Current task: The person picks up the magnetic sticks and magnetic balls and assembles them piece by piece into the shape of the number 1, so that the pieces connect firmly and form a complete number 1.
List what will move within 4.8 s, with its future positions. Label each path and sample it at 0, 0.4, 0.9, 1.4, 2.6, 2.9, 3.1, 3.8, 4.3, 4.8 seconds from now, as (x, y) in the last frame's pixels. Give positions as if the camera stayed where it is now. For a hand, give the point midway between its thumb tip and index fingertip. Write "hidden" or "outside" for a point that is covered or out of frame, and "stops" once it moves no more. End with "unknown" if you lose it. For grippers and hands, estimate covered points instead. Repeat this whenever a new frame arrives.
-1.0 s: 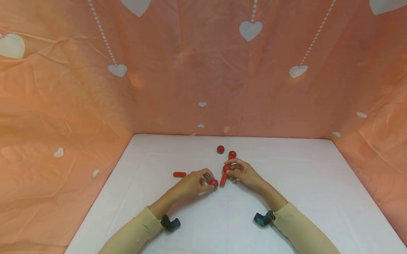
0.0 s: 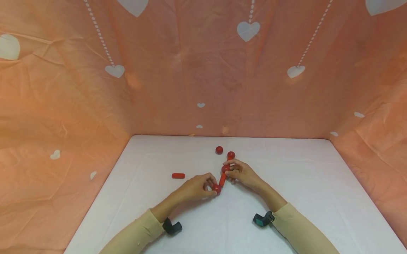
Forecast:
left hand: (214, 191) (215, 191) (216, 191) (215, 190) (211, 187) (203, 182) (199, 181) (183, 177) (175, 178) (177, 178)

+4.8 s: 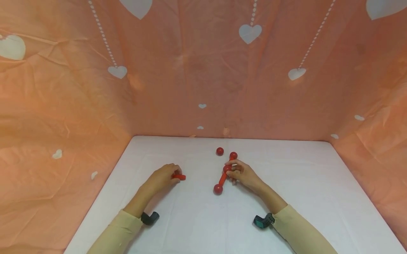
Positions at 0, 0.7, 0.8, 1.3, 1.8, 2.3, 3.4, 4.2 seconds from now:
red magnetic stick: (179, 176) (188, 181) (190, 182) (196, 187) (203, 193) (207, 196) (213, 197) (212, 195)
left hand: (177, 179) (186, 183) (188, 184) (196, 191) (201, 197) (205, 199) (211, 201) (210, 200)

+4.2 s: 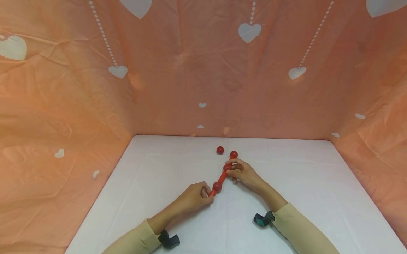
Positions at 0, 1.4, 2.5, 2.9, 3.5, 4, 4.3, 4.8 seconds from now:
left hand: (210, 199) (212, 198) (210, 183) (210, 170) (213, 157) (216, 151) stops

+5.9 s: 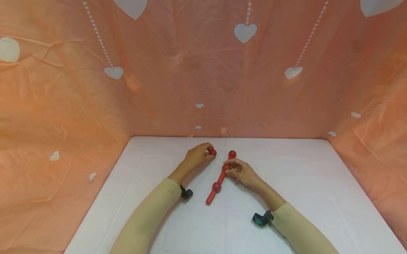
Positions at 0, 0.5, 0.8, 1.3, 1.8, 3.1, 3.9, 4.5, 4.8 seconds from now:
red magnetic ball: (213, 152) (204, 156) (205, 158) (204, 162) (199, 167) (192, 180) (193, 193) (194, 196) (195, 198)
left hand: (211, 154) (203, 157) (203, 160) (203, 163) (198, 169) (190, 182) (190, 195) (190, 198) (192, 200)
right hand: (223, 169) (223, 169) (223, 169) (223, 169) (225, 167) (210, 185) (207, 193) stops

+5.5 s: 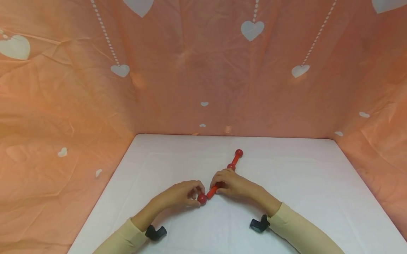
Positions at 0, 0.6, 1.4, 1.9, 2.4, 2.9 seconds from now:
red magnetic stick: (212, 193) (211, 192) (213, 193) (216, 194) (220, 194) (224, 192)
red magnetic ball: (202, 199) (204, 200) (206, 202) (210, 205) (216, 205) (223, 205)
left hand: (198, 201) (200, 202) (203, 204) (207, 207) (213, 208) (220, 206)
right hand: (211, 191) (211, 190) (220, 184) (220, 186) (222, 184) (223, 182)

